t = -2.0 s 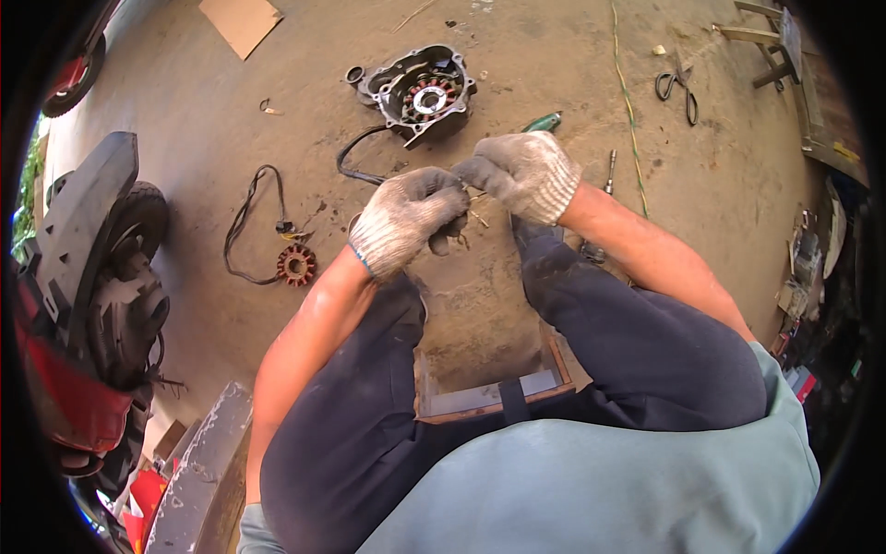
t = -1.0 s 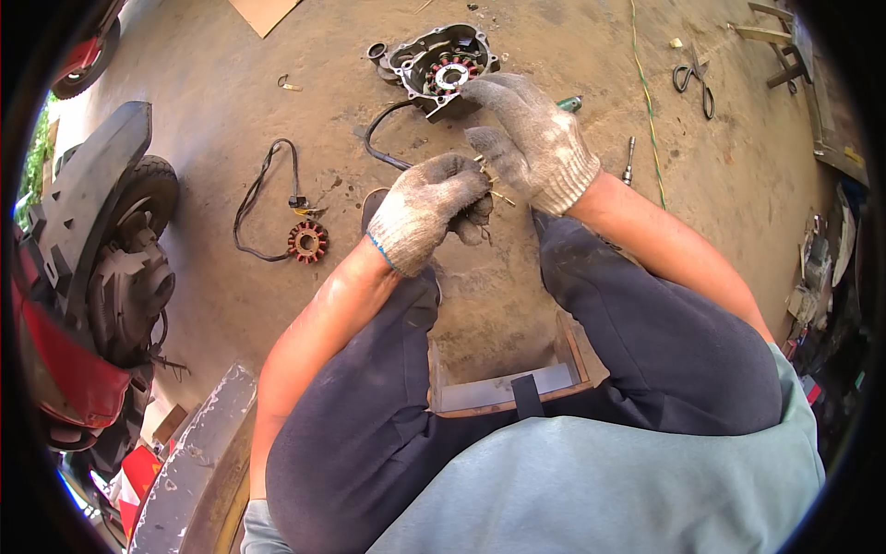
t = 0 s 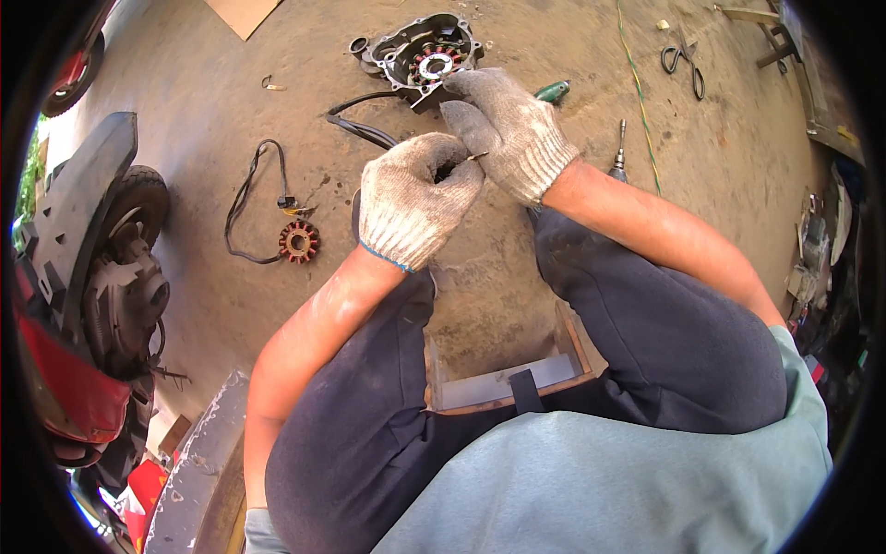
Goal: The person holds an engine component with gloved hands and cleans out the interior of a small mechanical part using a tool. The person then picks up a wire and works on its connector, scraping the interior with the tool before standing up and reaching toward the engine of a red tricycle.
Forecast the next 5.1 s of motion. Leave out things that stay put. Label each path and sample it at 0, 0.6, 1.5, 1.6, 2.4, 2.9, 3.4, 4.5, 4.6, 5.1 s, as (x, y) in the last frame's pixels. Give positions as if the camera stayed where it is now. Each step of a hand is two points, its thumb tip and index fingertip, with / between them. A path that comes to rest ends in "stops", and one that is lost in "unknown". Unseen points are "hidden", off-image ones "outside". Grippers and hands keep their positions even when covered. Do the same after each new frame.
black sleeved stator cable with metal terminals: (378, 138) (372, 139) (368, 140) (360, 139) (354, 94) (347, 113) (348, 132) (363, 143) (364, 145) (377, 153)
small cream plastic connector housing: (662, 25) (662, 25) (662, 25) (662, 25) (620, 40) (576, 59) (643, 86) hidden hidden hidden
left hand: (473, 166)/(460, 152) (459, 164)/(454, 156) (443, 146)/(457, 164) (428, 152)/(436, 164) (407, 136)/(416, 140) (419, 134)/(428, 142) (401, 167)/(412, 170) (394, 182)/(400, 180) (392, 184)/(397, 182) (407, 192)/(413, 193)
right hand: (454, 112)/(455, 79) (457, 115)/(459, 83) (453, 94)/(458, 45) (516, 56)/(524, 23) (657, 36)/(654, 31) (572, 64)/(572, 49) (637, 85)/(641, 74) (754, 148)/(754, 147) (753, 158)/(750, 158) (666, 75)/(668, 59)

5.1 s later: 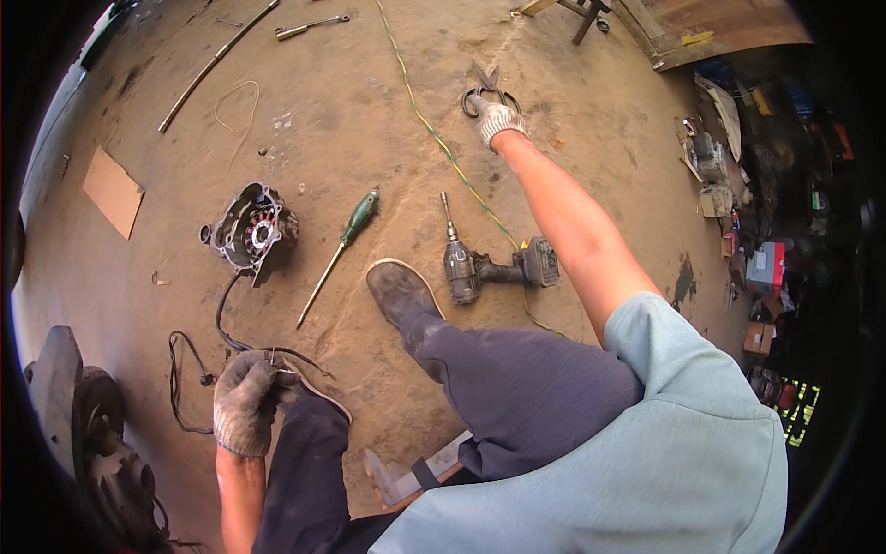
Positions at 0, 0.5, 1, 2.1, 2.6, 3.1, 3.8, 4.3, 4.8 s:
black sleeved stator cable with metal terminals: (234, 343) (222, 332) (224, 348) (217, 356) (223, 353) (220, 353) (222, 353) (226, 352) (208, 354)
small cream plastic connector housing: hidden hidden hidden (271, 314) (274, 321) (278, 321) (271, 331) (267, 340) (296, 314)
left hand: (264, 365)/(273, 361) (259, 351)/(268, 350) (290, 339)/(302, 338) (263, 362)/(276, 352) (276, 359)/(287, 347) (273, 355)/(286, 344) (281, 366)/(289, 353) (285, 368)/(291, 357) (272, 357)/(266, 348)
right hand: (476, 118)/(474, 101) (501, 95)/(503, 91) (578, 169)/(575, 169) (283, 325)/(270, 298) (292, 324)/(268, 304) (294, 328)/(272, 304) (289, 336)/(266, 315) (291, 338)/(264, 319) (294, 321)/(286, 302)

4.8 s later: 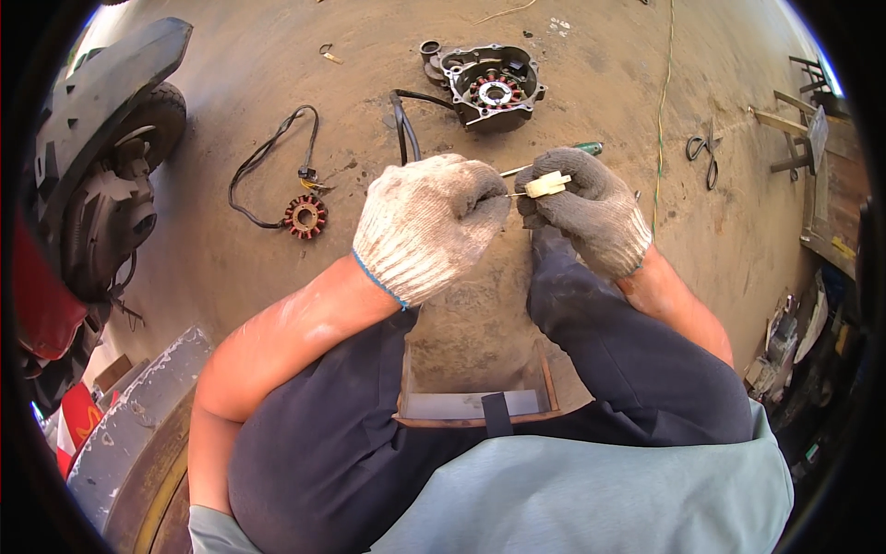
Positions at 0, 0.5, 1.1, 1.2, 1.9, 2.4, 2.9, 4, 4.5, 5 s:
black sleeved stator cable with metal terminals: (410, 141) (400, 140) (406, 137) (407, 137) (406, 133) (409, 131) (425, 125) (436, 128) (415, 104) (419, 106)
small cream plastic connector housing: (547, 184) (541, 182) (529, 185) (528, 186) (505, 187) (521, 176) (516, 164) (495, 199) (521, 171) (530, 179)
left hand: (493, 201)/(488, 188) (494, 197)/(484, 190) (493, 199)/(488, 181) (488, 197)/(484, 179) (475, 190)/(473, 179) (485, 191)/(484, 182) (487, 186)/(483, 177) (475, 204)/(483, 179) (479, 183)/(481, 160) (490, 181)/(490, 168)
right hand: (540, 189)/(529, 166) (532, 190)/(522, 169) (529, 193)/(515, 173) (529, 193)/(515, 171) (509, 195)/(498, 171) (523, 181)/(515, 164) (530, 156)/(523, 148) (506, 216)/(500, 171) (524, 190)/(517, 159) (528, 183)/(514, 170)

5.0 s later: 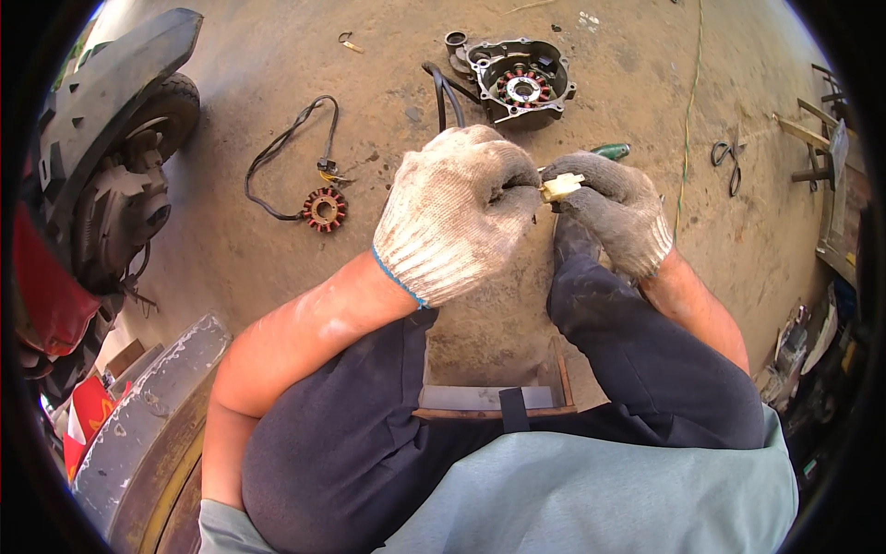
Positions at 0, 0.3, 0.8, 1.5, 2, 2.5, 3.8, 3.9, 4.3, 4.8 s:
black sleeved stator cable with metal terminals: (450, 108) (451, 112) (449, 103) (472, 114) (479, 121) (474, 113) (465, 117) (460, 112) (462, 122) (483, 127)
small cream plastic connector housing: (561, 187) (550, 196) (564, 180) (556, 200) (545, 222) (542, 217) (543, 180) (542, 177) (548, 172) (545, 189)
left hand: (523, 191)/(522, 177) (512, 200)/(516, 187) (514, 187)/(521, 167) (517, 214)/(522, 185) (504, 220)/(525, 191) (513, 210)/(522, 182) (525, 210)/(527, 178) (522, 207)/(527, 178) (506, 204)/(532, 185) (500, 202)/(517, 171)
right hand: (559, 191)/(545, 175) (553, 201)/(541, 184) (566, 190)/(561, 162) (561, 214)/(565, 171) (551, 237)/(554, 201) (543, 232)/(548, 199) (557, 170)/(537, 179) (556, 172)/(538, 184) (547, 182)/(552, 162) (545, 212)/(559, 182)

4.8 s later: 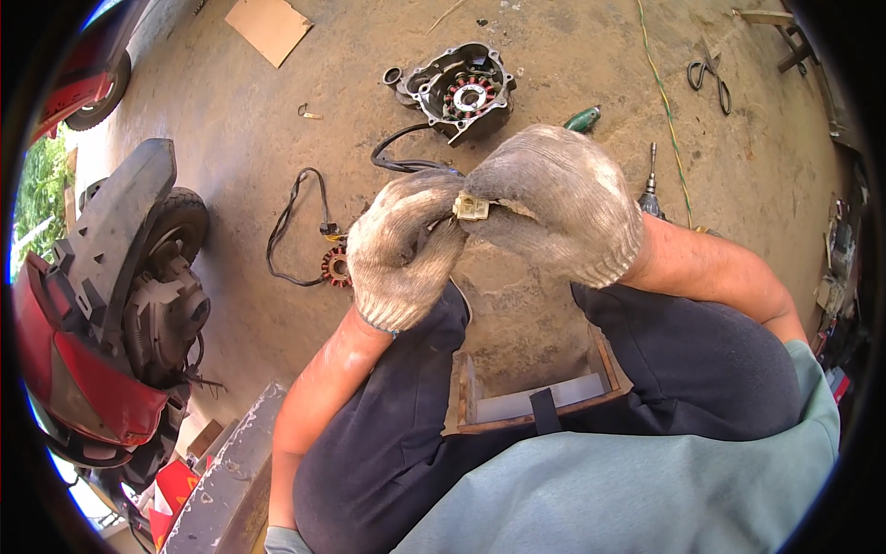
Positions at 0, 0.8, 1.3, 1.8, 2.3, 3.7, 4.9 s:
black sleeved stator cable with metal terminals: (411, 166) (367, 162) (369, 174) (361, 179) (371, 183) (374, 178) (376, 173)
small cream plastic connector housing: (471, 206) (494, 178) (495, 178) (502, 173) (505, 173) (498, 174) (502, 180)
left hand: (456, 224)/(454, 194) (454, 195)/(446, 179) (479, 205)/(473, 177) (461, 194)/(460, 175) (468, 197)/(464, 191) stops
right hand: (482, 227)/(478, 196) (506, 173)/(491, 180) (515, 170)/(497, 183) (519, 162)/(501, 173) (510, 173)/(496, 172) (501, 171)/(494, 181) (506, 172)/(501, 184)

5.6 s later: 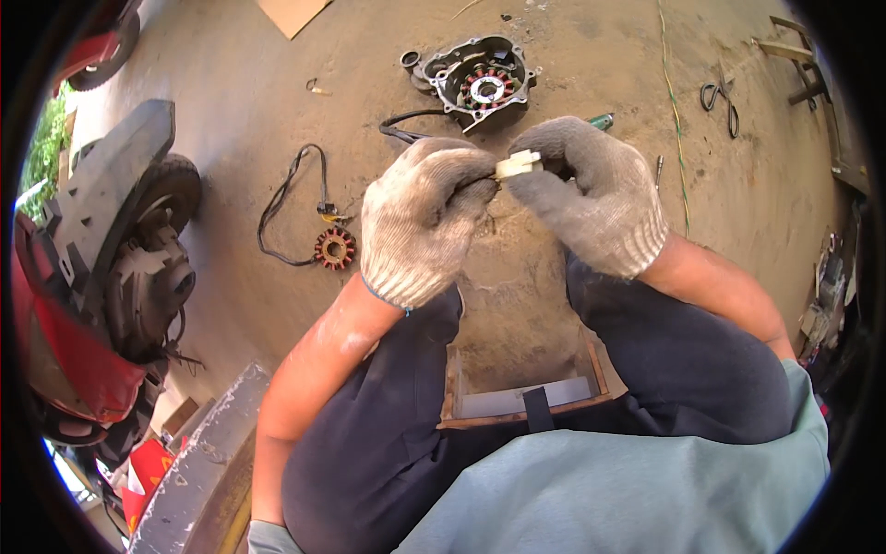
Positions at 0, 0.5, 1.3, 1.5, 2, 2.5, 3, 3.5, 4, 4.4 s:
black sleeved stator cable with metal terminals: (404, 136) (460, 148) (407, 143) (400, 145) (395, 154) (392, 148) (403, 152) (411, 145) (429, 156) (403, 147)
small cream plastic connector housing: (518, 165) (505, 201) (523, 183) (522, 182) (518, 195) (515, 179) (469, 154) (453, 156) (480, 214) (481, 193)
left hand: (482, 190)/(486, 168) (475, 207)/(480, 178) (484, 200)/(489, 177) (486, 200)/(487, 179) (484, 210)/(487, 194) (484, 187)/(486, 166) (474, 186)/(475, 177) (471, 193)/(468, 163) (472, 232)/(479, 181) (468, 209)/(473, 162)
right hand: (518, 176)/(521, 167) (502, 234)/(519, 190) (532, 188)/(523, 174) (531, 184)/(515, 185) (529, 193)/(514, 203) (521, 167)/(518, 179) (523, 173)/(494, 140) (494, 199)/(487, 173) (503, 214)/(496, 188) (509, 187)/(498, 167)

